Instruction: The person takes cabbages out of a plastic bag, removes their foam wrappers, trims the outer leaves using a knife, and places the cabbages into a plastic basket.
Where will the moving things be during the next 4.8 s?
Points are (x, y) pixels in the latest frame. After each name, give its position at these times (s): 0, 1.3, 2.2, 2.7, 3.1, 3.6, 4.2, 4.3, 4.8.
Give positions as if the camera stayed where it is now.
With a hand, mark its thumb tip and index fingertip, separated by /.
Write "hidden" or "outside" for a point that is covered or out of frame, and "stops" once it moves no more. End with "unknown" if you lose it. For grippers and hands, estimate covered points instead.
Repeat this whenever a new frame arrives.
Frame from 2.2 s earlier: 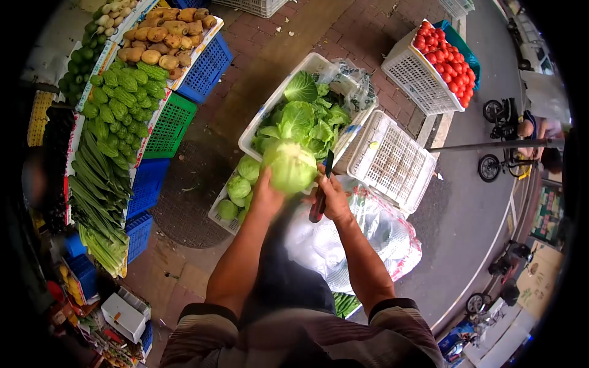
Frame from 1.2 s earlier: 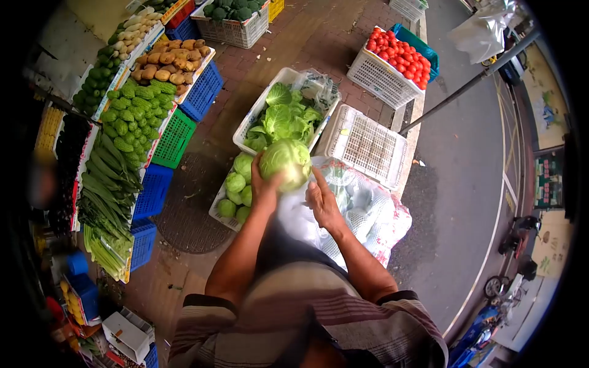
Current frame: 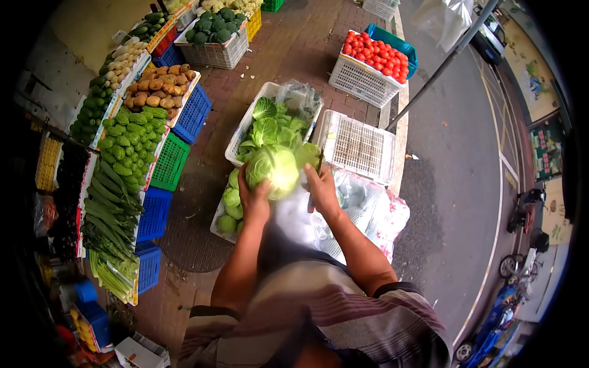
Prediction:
knife with red and black handle: hidden hidden (324, 179) (310, 194) (314, 178) (301, 117) (280, 157) (283, 158) (300, 158)
pale green cabbage: (272, 172) (284, 167) (281, 183) (270, 186) (258, 166) (243, 159) (248, 148) (249, 149) (239, 147)
long pale cabbage leaf: hidden hidden (317, 164) (328, 206) (314, 188) (284, 135) hidden hidden hidden
left hand: (265, 181)/(250, 162) (254, 173)/(264, 157) (246, 182)/(271, 169) (253, 195)/(273, 176) (252, 191)/(265, 171) (239, 179)/(244, 172) (256, 178)/(250, 160) (256, 179)/(251, 162) (235, 177)/(238, 168)
right hand: (311, 163)/(307, 169) (315, 173)/(310, 172) (320, 172)/(315, 173) (301, 183)/(296, 187) (303, 175)/(300, 168) (289, 119)/(297, 116) (273, 162)/(276, 166) (275, 164)/(278, 168) (291, 154)/(293, 161)

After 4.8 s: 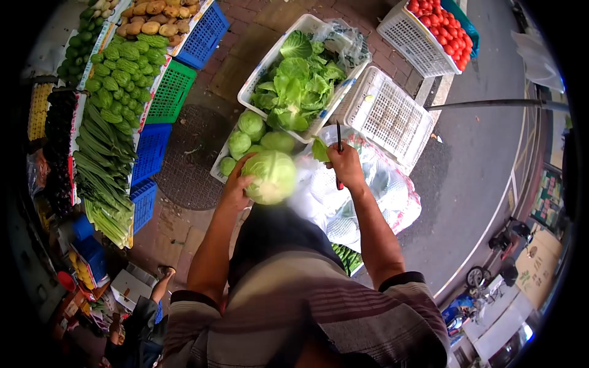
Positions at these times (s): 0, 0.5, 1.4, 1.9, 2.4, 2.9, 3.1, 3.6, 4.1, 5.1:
knife with red and black handle: (340, 155) (329, 151) (313, 197) (316, 195) (313, 196) (309, 189) (306, 187) (313, 186) (317, 183) (316, 189)
pale green cabbage: (269, 178) (305, 176) (245, 178) (265, 158) (285, 144) (285, 144) (285, 144) (285, 144) (287, 142) (290, 140)
left hand: (252, 177)/(257, 153) (279, 180)/(275, 152) (247, 177)/(250, 174) (269, 163)/(258, 164) (263, 159)/(250, 168) (257, 151)/(248, 154) (260, 152)/(248, 154) (303, 162)/(295, 148) (304, 163)/(298, 152) (297, 152)/(295, 155)
right hand: (331, 146)/(329, 153) (325, 150)/(305, 150) (304, 187)/(305, 190) (309, 186)/(310, 188) (307, 190)/(306, 192) (303, 186)/(302, 187) (298, 185)/(298, 186) (306, 185)/(304, 186) (310, 182)/(307, 184) (309, 188)/(307, 188)

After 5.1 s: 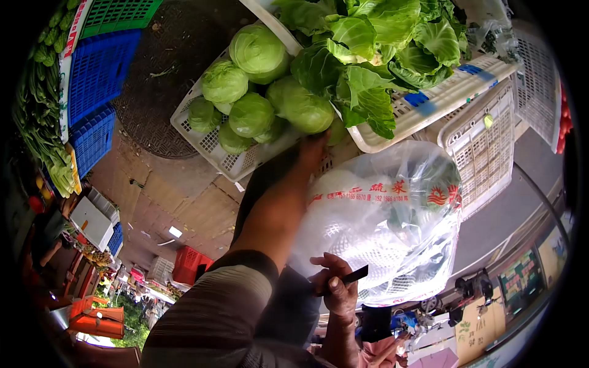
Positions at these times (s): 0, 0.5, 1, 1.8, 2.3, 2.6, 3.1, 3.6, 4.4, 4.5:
knife with red and black handle: (343, 280) (344, 268) (333, 227) (326, 144) (324, 145) (324, 157) (324, 160) (320, 181) (279, 189) (277, 186)
pale green cabbage: (335, 132) (334, 132) (334, 133) hidden hidden (315, 122) (316, 126) (307, 151) (265, 142) (266, 141)
left hand: (330, 134)/(322, 132) (335, 127)/(329, 119) (333, 128)/(329, 120) (330, 137)/(326, 129) (331, 137)/(326, 128) (328, 133)/(323, 124) (322, 134)/(316, 123) (318, 162)/(316, 144) (235, 124)/(224, 122) (239, 112)/(225, 111)
right hand: (333, 281)/(327, 255) (331, 269)/(324, 246) (308, 226)/(308, 208) (315, 131)/(330, 111) (316, 134)/(322, 115) (315, 131)/(328, 111) (317, 137)/(325, 133) (307, 162)/(320, 159) (273, 158)/(288, 151) (271, 155)/(286, 150)

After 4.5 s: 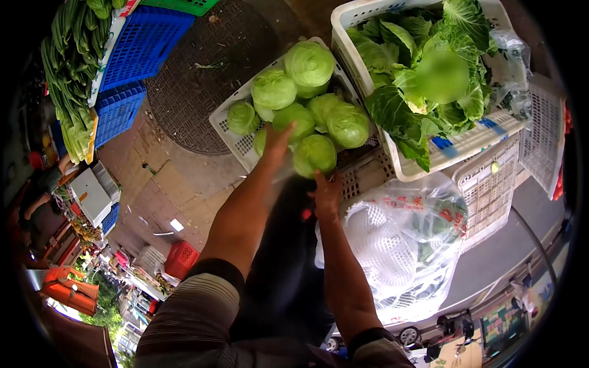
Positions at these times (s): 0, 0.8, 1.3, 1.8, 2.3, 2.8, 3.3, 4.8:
knife with red and black handle: (316, 198) (322, 185) (353, 234) (391, 298) (378, 325) hidden hidden (377, 365)
large leafy cabbage: hidden hidden hidden (406, 243) (406, 243) (405, 249) (408, 227) (373, 300)
clear plastic bag with red print: (396, 247) (396, 247) (396, 247) (413, 263) (394, 257) (407, 273) stops
left hand: (292, 124)/(272, 119) (291, 133)/(270, 130) (295, 131)/(288, 136) (399, 227)/(392, 219) (368, 254)/(370, 247) (437, 270)/(450, 254) (455, 228)/(459, 212) (394, 301)/(394, 298)
right hand: (318, 169)/(327, 167) (314, 166)/(333, 157) (324, 164)/(343, 151) (385, 303)/(380, 280) (380, 321)/(379, 309) (412, 286)/(417, 277) (428, 270)/(430, 267) (374, 360)/(368, 364)

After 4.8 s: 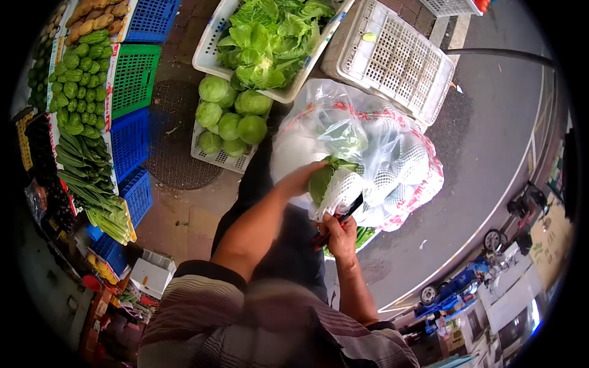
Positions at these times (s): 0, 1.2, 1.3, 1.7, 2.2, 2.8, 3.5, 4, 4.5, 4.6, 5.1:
knife with red and black handle: (339, 221) (412, 277) (391, 260) (378, 246) (354, 219) (328, 230) (334, 251) (343, 254) (326, 267) stops
large leafy cabbage: (333, 186) (310, 193) (282, 184) (244, 185) (318, 154) (284, 170) (281, 194) (279, 197) (270, 216) (265, 220) (265, 225)
white foam net wrapper: (341, 191) (393, 252) (365, 233) (325, 193) hidden hidden hidden hidden hidden hidden hidden
left hand: (326, 169)/(334, 170) (294, 184)/(319, 188) (268, 182)/(287, 178) (215, 186)/(239, 176) (255, 195)/(292, 168) (234, 216)/(233, 179) (261, 209)/(275, 190) (255, 220)/(263, 198) (243, 227)/(251, 208) (236, 231)/(245, 211) (242, 241)/(248, 217)
right hand: (328, 216)/(326, 221) (411, 269)/(413, 268) (385, 252)/(385, 250) (338, 209)/(345, 199) (371, 196)/(347, 183) (343, 191)/(310, 202) (325, 226)/(317, 230) (325, 245)/(325, 232) (306, 269)/(301, 252) (304, 272)/(300, 257) (300, 275)/(296, 250)

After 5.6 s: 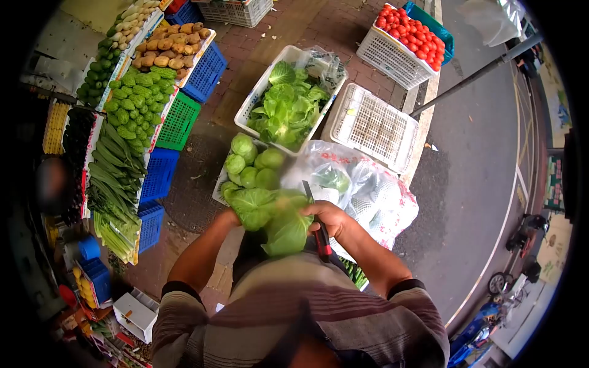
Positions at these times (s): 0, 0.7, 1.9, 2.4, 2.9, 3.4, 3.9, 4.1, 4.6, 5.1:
knife with red and black handle: (317, 221) (304, 197) (285, 204) (281, 196) (283, 194) (286, 193) (282, 190) (285, 180) (293, 155) hidden
large leafy cabbage: (276, 218) (270, 195) (261, 204) (260, 202) (259, 198) (262, 198) (261, 197) (265, 199) (263, 196) (267, 190)
broad green cabbage leaf: hidden hidden hidden hidden hidden hidden (265, 196) (270, 193) (274, 123) (286, 101)
left hand: (264, 214)/(266, 196) (267, 197)/(269, 182) (250, 205)/(255, 199) (247, 209)/(253, 204) (247, 201)/(254, 197) (251, 197)/(257, 195) (261, 188)/(265, 191) (261, 192)/(264, 193) (263, 185)/(267, 186) (270, 183)/(275, 182)
right hand: (300, 211)/(296, 212) (291, 186)/(285, 188) (274, 196)/(269, 200) (271, 186)/(266, 189) (271, 186)/(268, 189) (277, 181)/(271, 189) (279, 193)/(277, 182) (278, 192)/(276, 184) (280, 145)/(285, 152) (270, 177)/(277, 178)

